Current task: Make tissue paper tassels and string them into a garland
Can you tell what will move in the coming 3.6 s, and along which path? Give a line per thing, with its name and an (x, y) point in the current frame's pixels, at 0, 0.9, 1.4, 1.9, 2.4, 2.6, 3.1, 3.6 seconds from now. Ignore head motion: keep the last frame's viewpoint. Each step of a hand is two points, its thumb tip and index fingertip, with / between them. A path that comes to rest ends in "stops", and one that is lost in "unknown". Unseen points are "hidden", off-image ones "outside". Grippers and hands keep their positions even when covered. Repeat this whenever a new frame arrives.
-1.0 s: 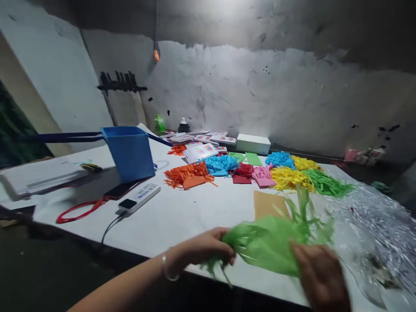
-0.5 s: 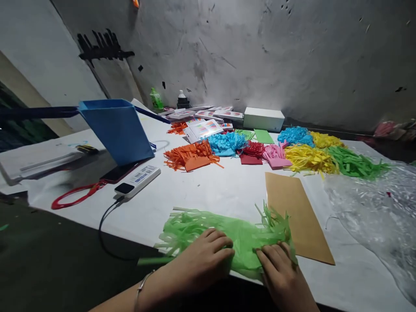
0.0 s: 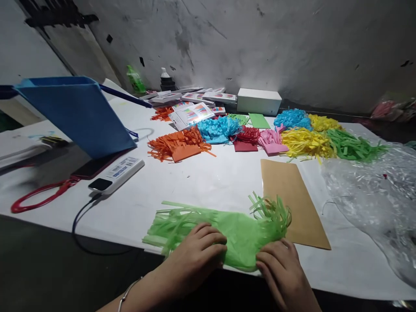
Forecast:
green fringed tissue paper sheet: (235, 237) (236, 238) (237, 239) (236, 239) (225, 237) (232, 240) (233, 241) (235, 243)
left hand: (221, 256)/(228, 253) (225, 258)/(227, 257) (221, 246)/(228, 255) (223, 220)/(220, 226) (186, 199)/(192, 196) (225, 233)/(229, 228) (220, 232)/(219, 239) (226, 234)/(226, 233)
right hand: (262, 263)/(255, 260) (256, 257)/(251, 266) (258, 255)/(245, 253) (259, 225)/(254, 216) (250, 237)/(242, 238) (248, 242)/(240, 238) (256, 237)/(253, 244) (252, 237)/(248, 246)

